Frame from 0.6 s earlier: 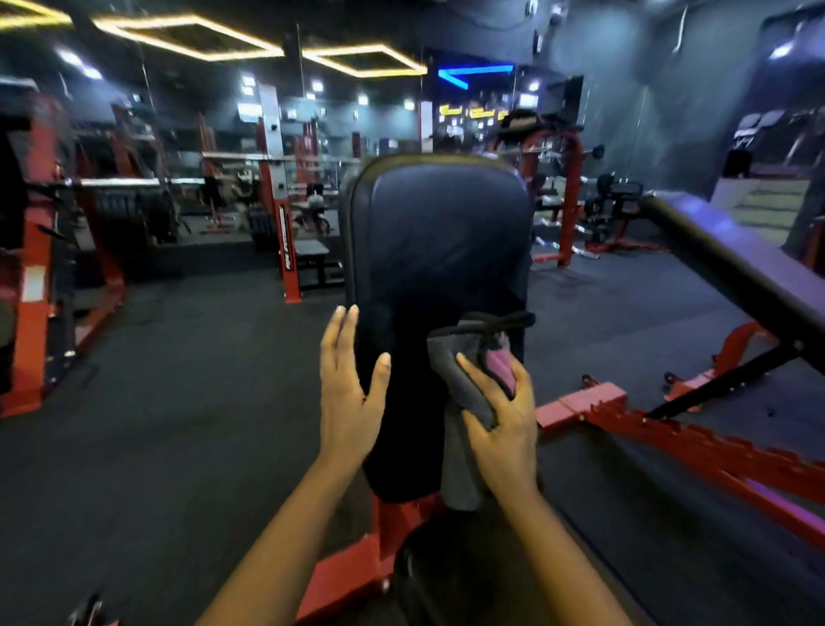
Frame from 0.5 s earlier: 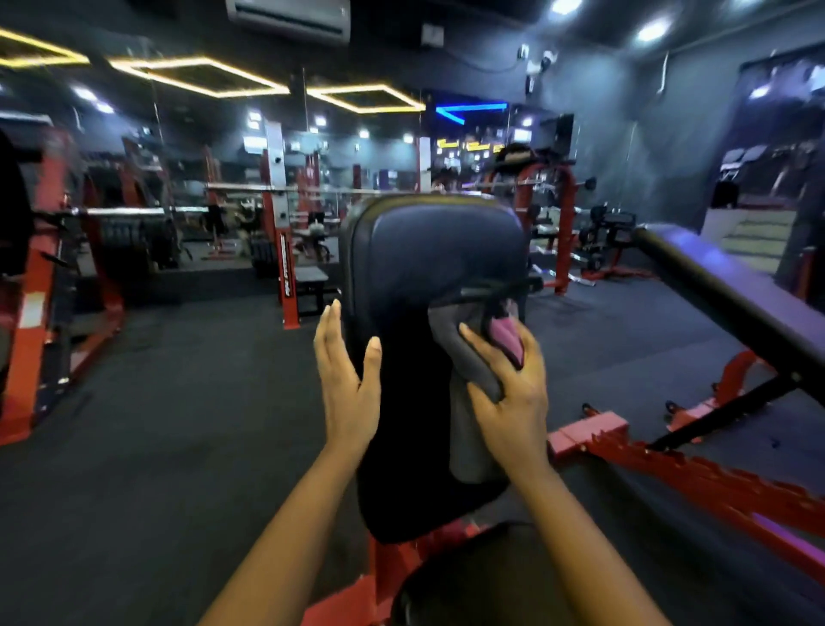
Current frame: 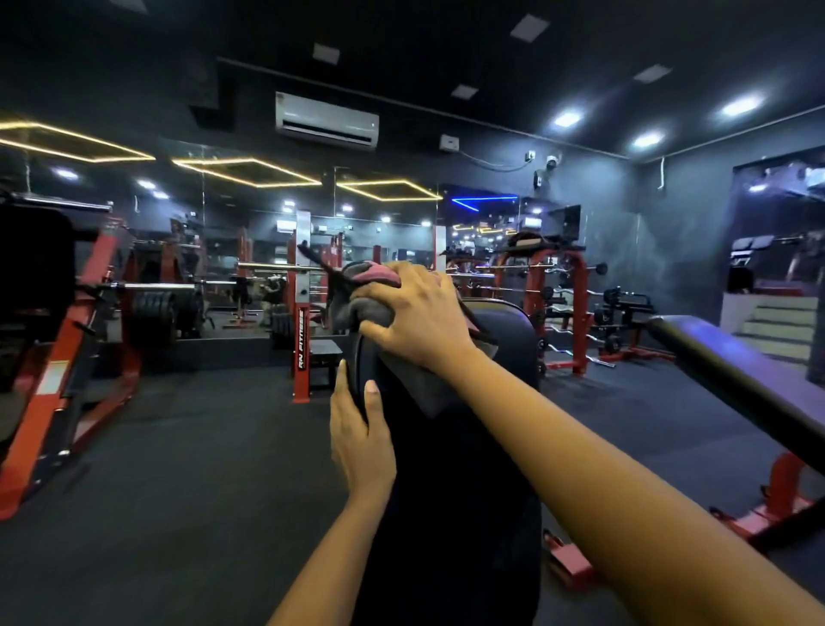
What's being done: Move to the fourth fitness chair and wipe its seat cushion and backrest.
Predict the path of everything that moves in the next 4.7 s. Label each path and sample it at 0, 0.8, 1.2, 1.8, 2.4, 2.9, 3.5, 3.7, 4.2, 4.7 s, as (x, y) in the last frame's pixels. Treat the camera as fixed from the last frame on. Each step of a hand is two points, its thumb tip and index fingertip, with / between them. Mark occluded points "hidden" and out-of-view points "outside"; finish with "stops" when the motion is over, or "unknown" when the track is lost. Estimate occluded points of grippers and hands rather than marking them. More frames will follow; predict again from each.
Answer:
gray and pink cleaning cloth: (380, 303) (539, 415) (546, 533) (543, 459) (536, 614) outside outside outside (414, 346) (375, 352)
left hand: (372, 381)/(343, 357) (491, 484)/(492, 425) (474, 559)/(490, 504) (479, 559)/(490, 503) (483, 560)/(491, 505) (479, 560)/(490, 506) outside/(423, 583) outside/(418, 584) (336, 449)/(370, 435) (291, 450)/(328, 427)
right hand: (360, 319)/(359, 290) (547, 388)/(556, 364) (561, 519)/(569, 492) (540, 415)/(552, 391) (547, 560)/(549, 548) outside/(562, 602) outside outside (413, 393)/(401, 345) (360, 424)/(356, 399)

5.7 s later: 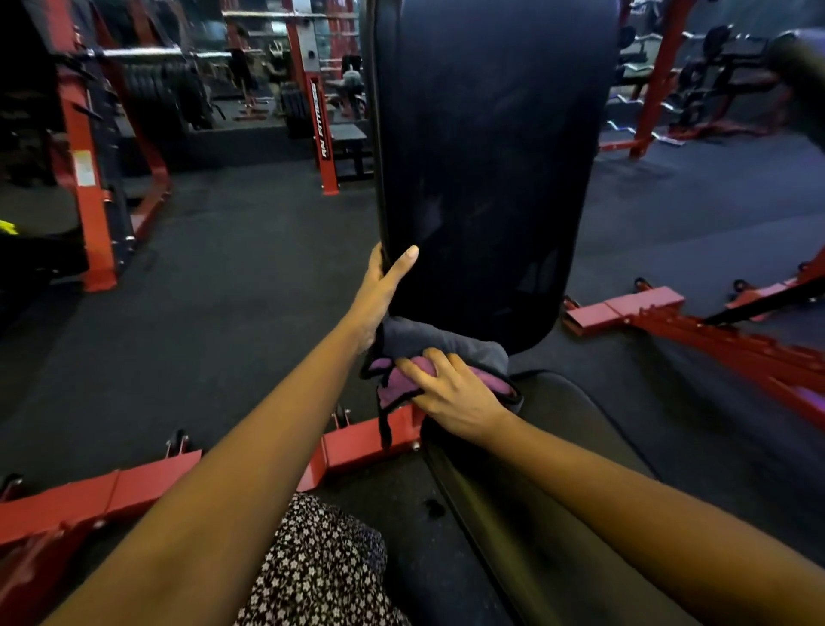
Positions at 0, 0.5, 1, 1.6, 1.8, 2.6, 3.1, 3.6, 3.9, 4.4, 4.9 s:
gray and pink cleaning cloth: (432, 364) (453, 388) (580, 415) (563, 411) (563, 415) hidden hidden hidden hidden hidden hidden
left hand: (422, 246)/(400, 236) (404, 285)/(383, 266) (520, 430)/(501, 403) (519, 445)/(497, 421) (523, 455)/(498, 427) (503, 531)/(513, 532) unknown
right hand: (426, 407)/(423, 405) (450, 429)/(438, 420) (537, 457)/(537, 406) (543, 461)/(543, 423) (540, 465)/(546, 438) unknown

